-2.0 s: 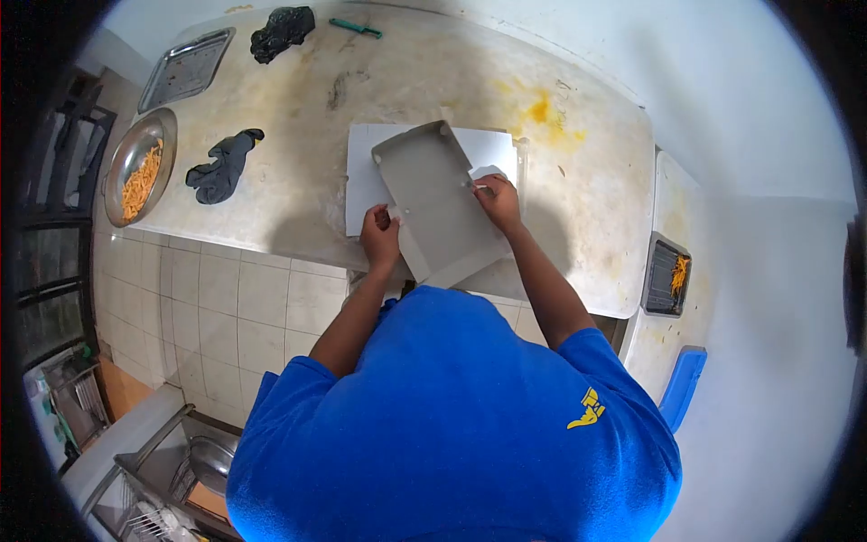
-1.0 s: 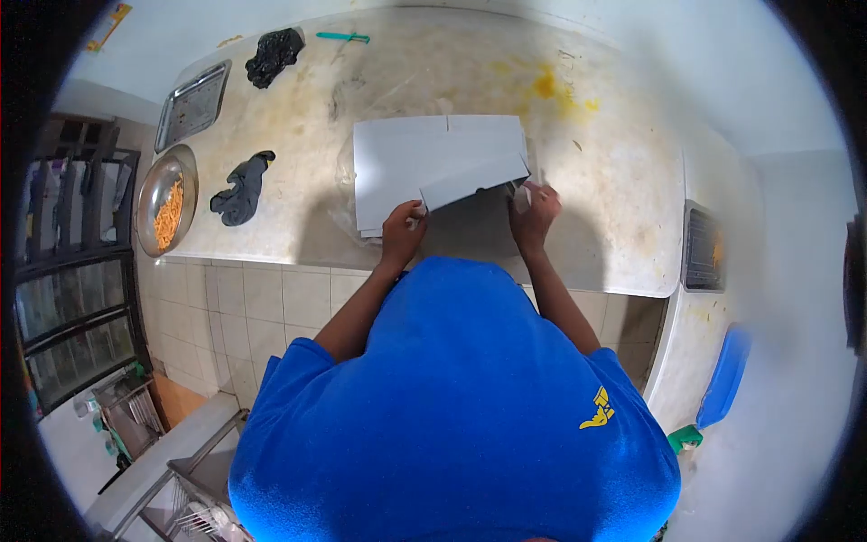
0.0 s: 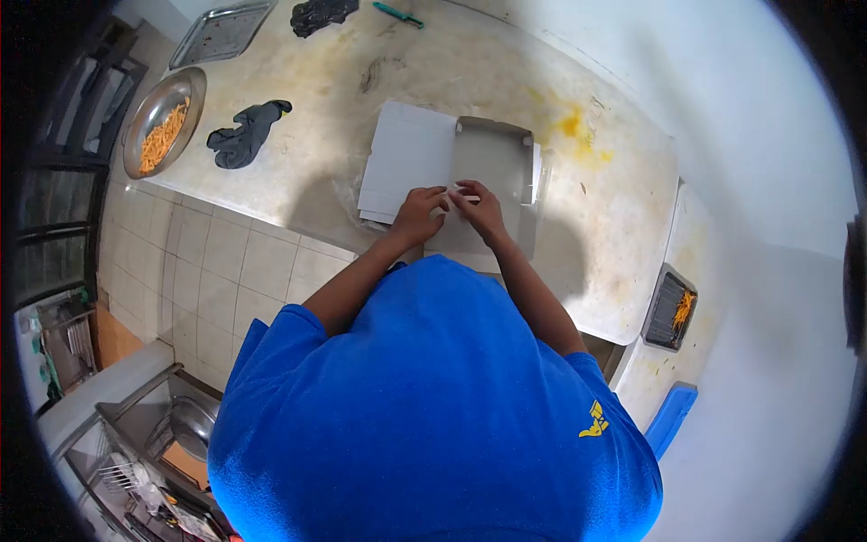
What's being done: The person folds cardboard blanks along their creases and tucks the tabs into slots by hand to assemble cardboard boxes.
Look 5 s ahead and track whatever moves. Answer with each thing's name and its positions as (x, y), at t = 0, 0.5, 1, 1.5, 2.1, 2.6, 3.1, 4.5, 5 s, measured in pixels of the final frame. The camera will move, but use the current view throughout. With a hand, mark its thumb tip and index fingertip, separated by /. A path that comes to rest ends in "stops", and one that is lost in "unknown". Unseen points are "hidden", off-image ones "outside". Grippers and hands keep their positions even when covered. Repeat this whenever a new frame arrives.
white cardboard box with grey inside: (490, 190) (491, 192) (512, 212) (504, 216) (495, 229) (492, 248) (488, 231) (515, 229) (485, 206)
left hand: (441, 217)/(444, 203) (441, 209)/(433, 202) (448, 200)/(443, 200) (447, 215)/(443, 208) (437, 214)/(425, 206) (455, 233)/(454, 224) (447, 225)/(441, 219) (478, 212)/(469, 210) (448, 193)/(439, 188)
right hand: (454, 192)/(458, 189) (452, 179)/(461, 176) (464, 219)/(471, 211) (460, 231)/(459, 220) (442, 234)/(451, 216) (455, 242)/(456, 227) (458, 228)/(458, 222) (565, 212)/(571, 211) (529, 185)/(539, 180)

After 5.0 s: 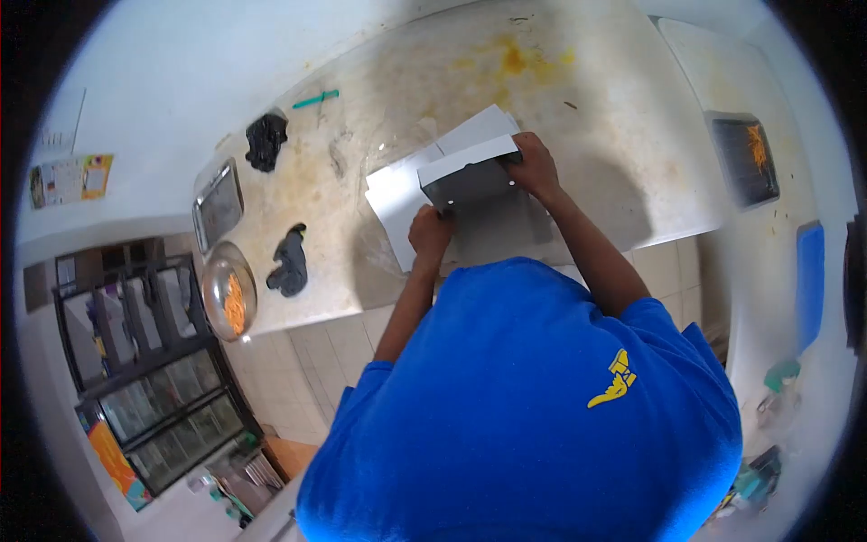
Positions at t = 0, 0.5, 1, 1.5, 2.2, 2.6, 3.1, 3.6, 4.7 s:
white cardboard box with grey inside: (482, 198) (483, 195) (477, 207) (476, 199) (466, 204) (460, 233) (468, 221) (481, 222) (470, 214)
left hand: (448, 209)/(440, 209) (456, 193)/(452, 191) (446, 197)/(448, 190) (423, 175)/(445, 174) (422, 200)/(430, 197) (430, 217)/(438, 216) (455, 199)/(448, 184) (510, 218)/(503, 230) (494, 212)/(497, 214)
right hand: (500, 153)/(506, 140) (503, 165)/(508, 164) (497, 179)/(507, 191) (473, 207)/(456, 171) (470, 185)/(469, 180) (467, 204)/(472, 203) (507, 193)/(512, 179) (527, 209)/(528, 202) (510, 211)/(508, 214)

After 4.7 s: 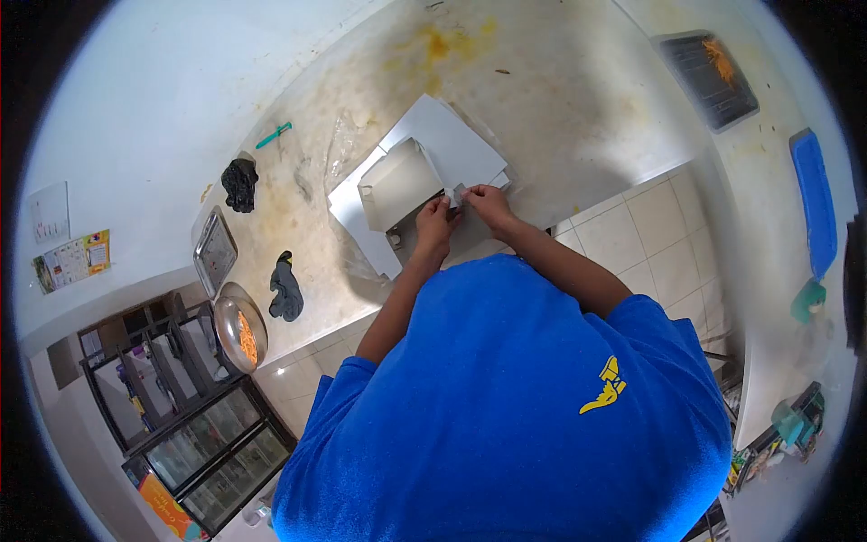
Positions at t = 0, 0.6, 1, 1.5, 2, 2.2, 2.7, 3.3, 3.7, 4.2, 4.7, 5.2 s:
white cardboard box with grey inside: (423, 206) (419, 206) (423, 158) (422, 168) (421, 168) (423, 167) (423, 168) (418, 161) (420, 170) (444, 156) (456, 147) (460, 148)
left hand: (445, 198)/(450, 199) (447, 197)/(448, 200) (444, 202)/(443, 189) (436, 213)/(434, 205) (432, 210)/(431, 207) (423, 219)/(419, 211) (402, 244)/(397, 237) (403, 238)/(405, 228) (404, 231)/(403, 230) (447, 237)/(443, 228) (448, 210)/(444, 208) (459, 211)/(453, 212)
right hand: (461, 193)/(461, 196) (453, 194)/(456, 197) (444, 209)/(441, 204) (447, 211)/(442, 202) (448, 204)/(441, 205) (446, 203)/(436, 203) (424, 215)/(418, 216) (414, 211)/(411, 212) (427, 226)/(424, 226) (468, 219)/(480, 205) (465, 219)/(477, 200) (471, 214)/(480, 200)

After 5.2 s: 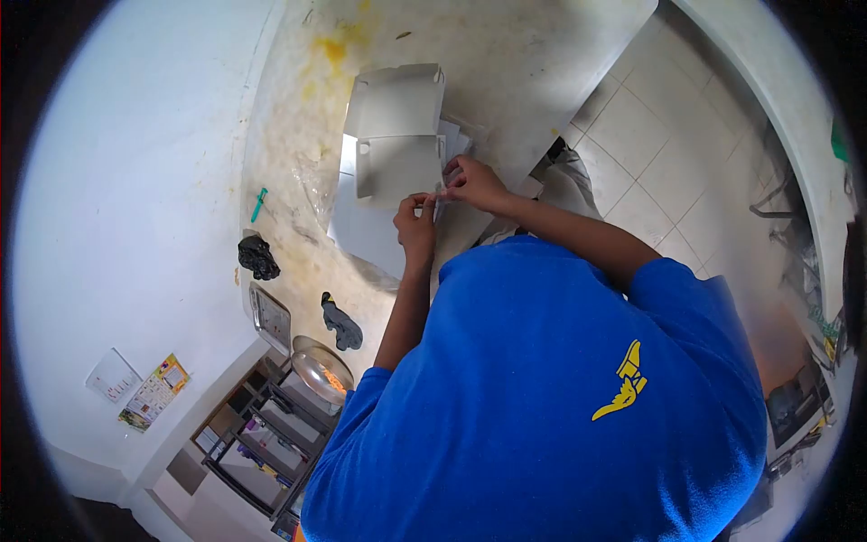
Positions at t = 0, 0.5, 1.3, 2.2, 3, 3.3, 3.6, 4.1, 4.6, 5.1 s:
white cardboard box with grey inside: (400, 137) (402, 138) (404, 148) (447, 133) (445, 157) (459, 159) (458, 160) (459, 163) (463, 163) (418, 188)
left hand: (432, 197)/(429, 199) (434, 212)/(424, 205) (415, 217)/(416, 216) (416, 212)/(417, 205) (415, 207)/(402, 202) (388, 181)/(383, 180) (384, 187)/(384, 181) (382, 192)/(380, 185) (391, 185)/(389, 181) (342, 190)/(339, 189)
right hand: (446, 192)/(450, 173) (440, 198)/(434, 195) (423, 209)/(418, 203) (427, 193)/(430, 186) (396, 146)/(391, 145) (398, 170)/(398, 167) (397, 160)/(398, 152) (395, 161)/(402, 153) (406, 160)/(410, 152) (348, 167)/(357, 153)

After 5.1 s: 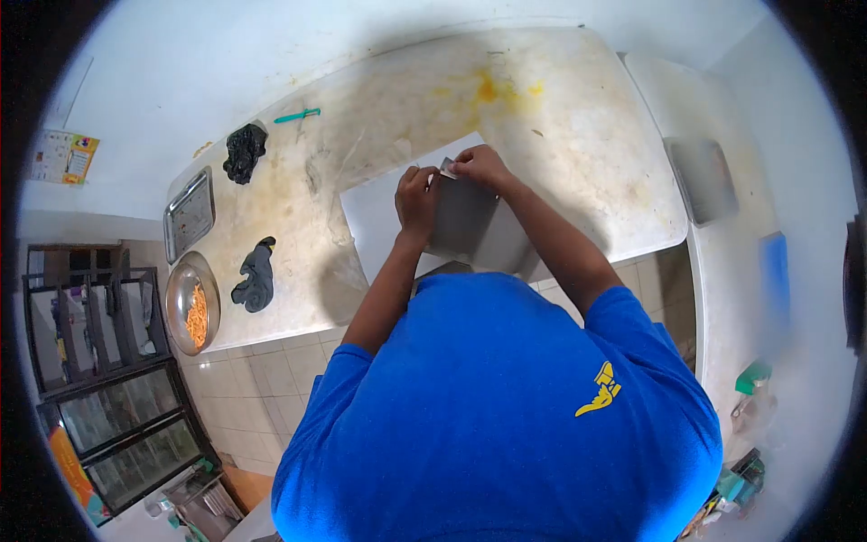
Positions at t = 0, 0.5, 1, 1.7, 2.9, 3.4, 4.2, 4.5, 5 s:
white cardboard box with grey inside: (481, 230) (433, 212) (436, 216) (390, 169) (426, 192) stops
left hand: (437, 178)/(434, 176) (427, 157)/(428, 153) (431, 166)/(435, 162) (444, 167)/(445, 159) (467, 236)/(469, 230) (461, 234)/(466, 227) (457, 235)/(464, 227) stops
right hand: (449, 170)/(457, 167) (444, 153)/(450, 150) (451, 160)/(456, 159) (458, 165)/(462, 155) (481, 234)/(483, 224) (483, 233)/(478, 228) stops

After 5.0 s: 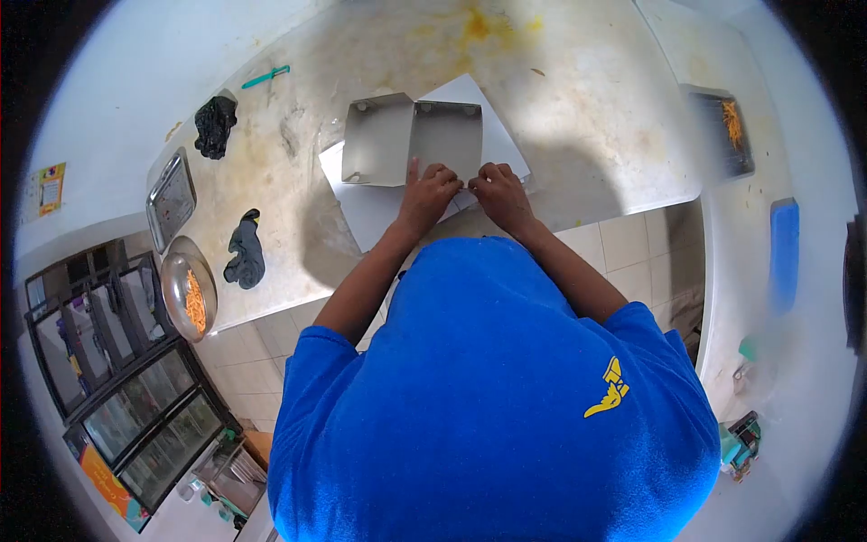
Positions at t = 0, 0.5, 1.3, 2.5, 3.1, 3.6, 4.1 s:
white cardboard box with grey inside: (412, 141) (402, 142) (425, 174) (439, 220) (441, 230) (318, 336) (280, 368)
left hand: (450, 195)/(458, 181) (408, 200)/(401, 178) (397, 197)/(390, 191) (383, 241)/(402, 224) (422, 254)/(416, 254) (303, 363)/(308, 359) (272, 384)/(259, 373)
right hand: (478, 190)/(477, 187) (464, 194)/(462, 183) (437, 197)/(436, 186) (508, 201)/(474, 198) (473, 235)/(480, 208) (344, 329)/(356, 324) (295, 373)/(311, 348)

